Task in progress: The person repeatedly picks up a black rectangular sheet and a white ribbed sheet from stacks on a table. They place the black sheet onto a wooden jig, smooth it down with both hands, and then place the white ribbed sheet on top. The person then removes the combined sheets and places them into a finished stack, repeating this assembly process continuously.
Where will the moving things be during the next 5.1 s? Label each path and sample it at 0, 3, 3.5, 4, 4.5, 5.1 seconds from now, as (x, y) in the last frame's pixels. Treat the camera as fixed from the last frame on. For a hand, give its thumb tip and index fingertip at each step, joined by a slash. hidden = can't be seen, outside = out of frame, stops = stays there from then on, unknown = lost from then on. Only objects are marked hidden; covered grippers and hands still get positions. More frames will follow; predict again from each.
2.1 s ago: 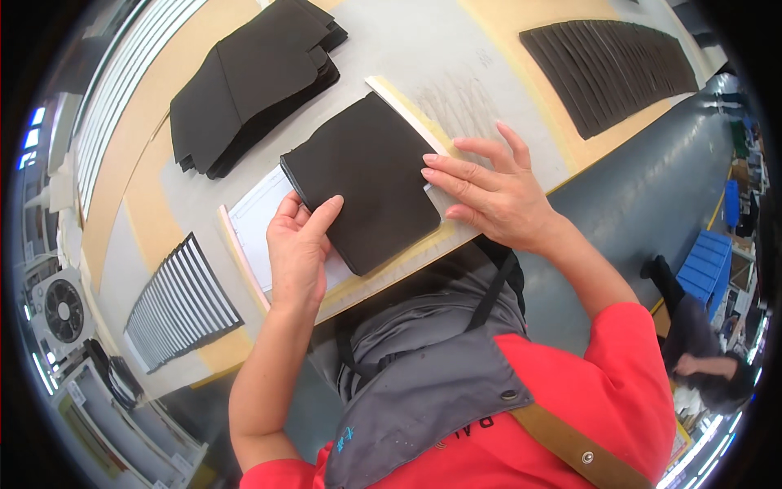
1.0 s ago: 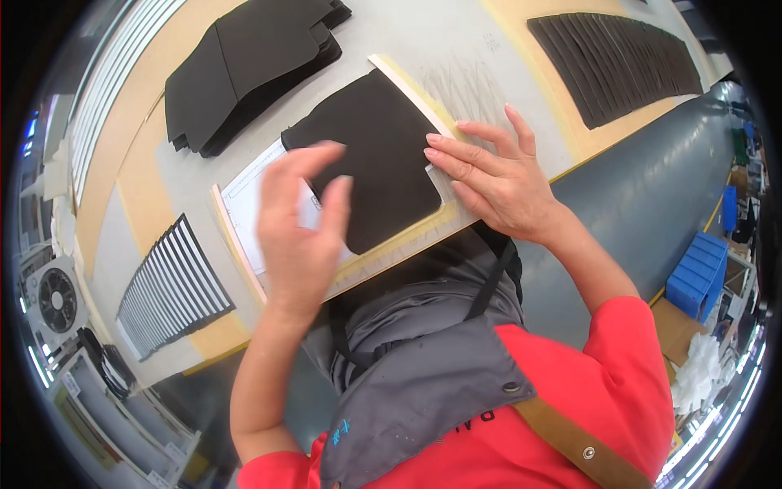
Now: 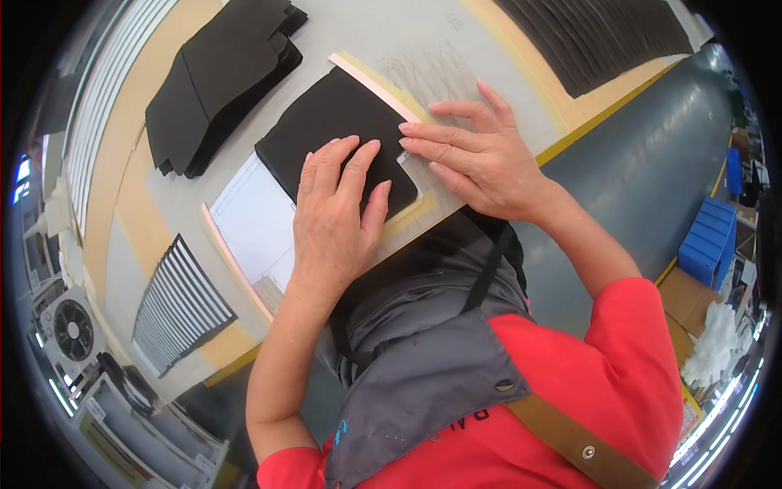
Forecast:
black notched sheet: (330, 128) (335, 174) stops
black sheet with white backing: (145, 356) (145, 356) (145, 351) (143, 345) (99, 396) (127, 309)
left hand: (379, 186)/(373, 146) (149, 450)/(145, 449) (158, 353)/(152, 352) (158, 357)/(149, 352) (107, 396)/(83, 398) unknown

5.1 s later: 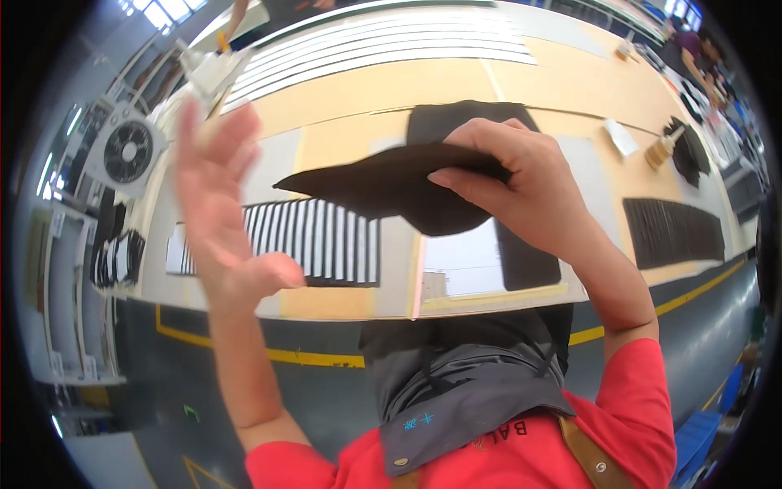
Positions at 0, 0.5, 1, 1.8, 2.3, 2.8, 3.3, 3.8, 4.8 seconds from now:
black notched sheet: (528, 262) (528, 262) (528, 262) (519, 241) (520, 238) (521, 239) (521, 239) (521, 239) (522, 231)
black sheet with white backing: (397, 183) (464, 196) (465, 212) (431, 239) (443, 246) (443, 249) (444, 251) (445, 251) (430, 247)
left hand: (338, 270)/(220, 101) (489, 238)/(484, 218) (492, 239)/(485, 229) (438, 243)/(432, 236) (452, 246)/(446, 242) (452, 249)/(443, 246) (454, 250)/(445, 245) (455, 251)/(445, 247) (440, 250)/(428, 242)
right hand: (440, 181)/(447, 162) (525, 226)/(524, 207) (525, 240)/(533, 227) (526, 291)/(526, 247) (525, 291)/(525, 246) unknown

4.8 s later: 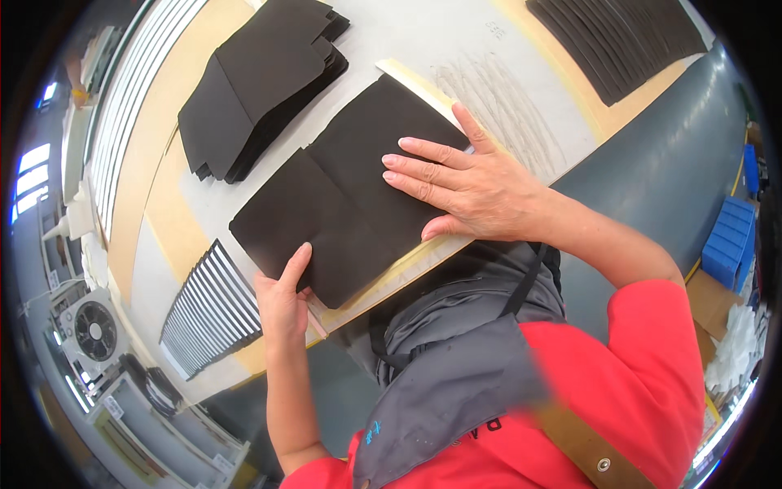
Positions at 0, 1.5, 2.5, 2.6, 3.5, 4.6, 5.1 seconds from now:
black notched sheet: (385, 147) (397, 160) (399, 156) (397, 156) hidden (395, 145) (402, 146)
black sheet with white backing: (308, 226) (308, 226) (321, 227) (321, 227) (327, 220) (324, 226) (317, 219)
left hand: (304, 245)/(295, 234) (315, 239)/(312, 231) (300, 248)/(295, 229) (300, 247)/(294, 228) (301, 239)/(283, 228) (299, 243)/(257, 221) (341, 246)/(308, 219)
right hand: (426, 239)/(396, 175) (433, 286)/(382, 225) (432, 288)/(386, 234) (432, 289)/(388, 233) unknown

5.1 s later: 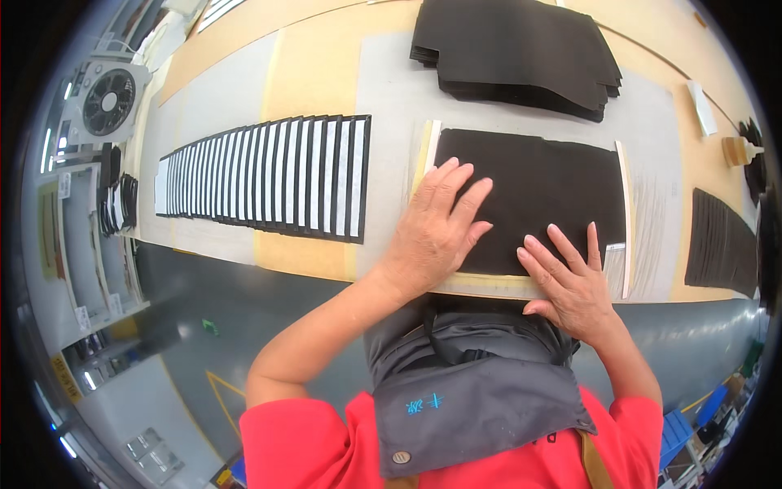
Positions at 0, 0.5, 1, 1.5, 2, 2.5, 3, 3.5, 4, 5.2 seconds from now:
left hand: (481, 225)/(490, 184) (491, 228)/(507, 193) (504, 245)/(520, 204) (500, 257)/(519, 223) (511, 206)/(533, 175) (513, 185)/(539, 158) (515, 177)/(543, 154) (514, 181)/(543, 163) (482, 274)/(516, 264) (504, 295)/(527, 272)
right hand: (522, 312)/(522, 251) (523, 314)/(525, 253) (523, 314)/(525, 254) (524, 314)/(526, 253) (517, 312)/(515, 253) (513, 316)/(512, 255) (551, 283)/(539, 244) (550, 290)/(548, 254) (543, 298)/(537, 271) (544, 247)/(537, 189)

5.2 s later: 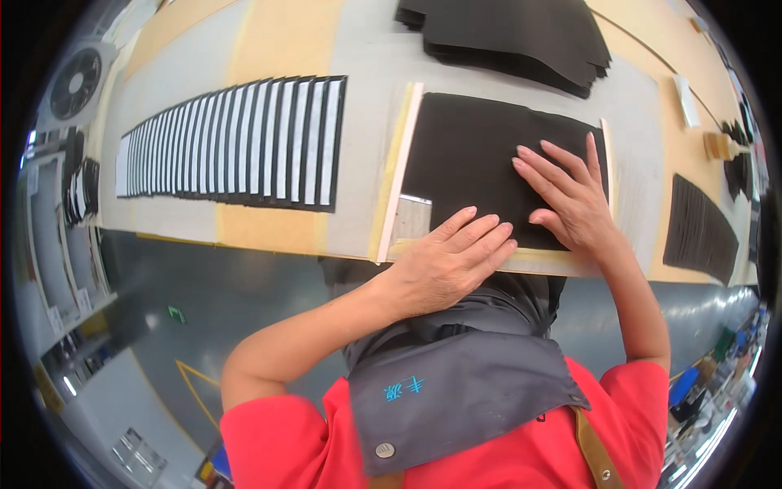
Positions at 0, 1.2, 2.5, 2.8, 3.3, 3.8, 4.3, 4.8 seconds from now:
black notched sheet: (565, 171) (564, 167) (578, 173) (578, 173) (578, 173) (555, 173) (552, 172) (545, 172)
black sheet with white backing: (464, 163) (472, 155) (467, 163) (486, 191) (480, 163) (472, 146) (464, 143) (459, 143)
left hand: (484, 268)/(509, 244) (493, 271)/(514, 222) (502, 286)/(522, 219) (478, 316)/(490, 287) (461, 324)/(470, 304) (485, 220)/(498, 181) (481, 222)/(493, 182) (479, 227)/(493, 186)
right hand: (525, 219)/(519, 160) (504, 178)/(509, 118) (507, 156)/(527, 54) (446, 190)/(474, 70) (450, 193)/(477, 111) (542, 238)/(579, 199) stops

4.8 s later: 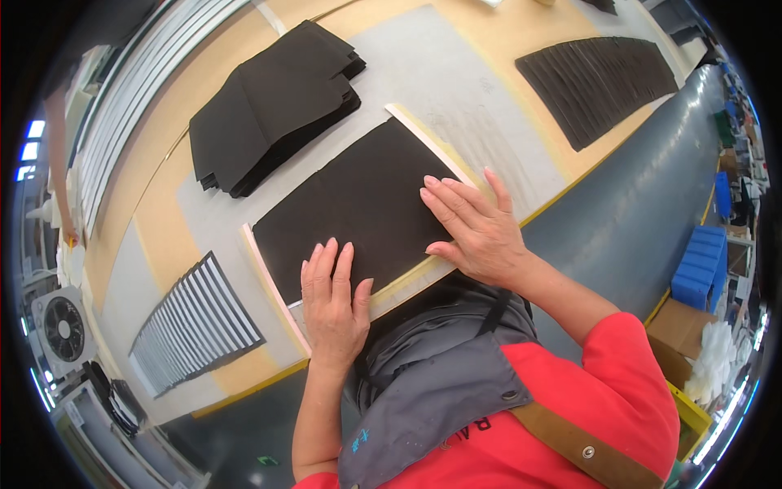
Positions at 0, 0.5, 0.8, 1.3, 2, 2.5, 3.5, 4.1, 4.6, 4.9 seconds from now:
black notched sheet: (391, 189) (402, 192) (404, 185) (399, 207) (303, 80) stops
black sheet with white backing: (308, 232) (309, 243) (315, 245) (312, 248) (233, 135) stops
black notched sheet: hidden hidden hidden hidden hidden (555, 108) (420, 181) (384, 199) stops
left hand: (366, 281)/(348, 246) (376, 206)/(331, 160) (433, 270)/(394, 207) (307, 263)/(240, 250) (214, 152)/(170, 146) outside (364, 228)/(317, 178) (369, 208)/(351, 186) (373, 210)/(348, 190) (357, 209)/(316, 186)
right hand: (430, 248)/(429, 193) (404, 128)/(395, 109) (390, 119)/(392, 109) (408, 175)/(408, 157) outside (522, 60)/(523, 57) (358, 117)/(366, 110) (482, 130)/(466, 113) (468, 213)/(449, 179) (454, 227)/(438, 183)

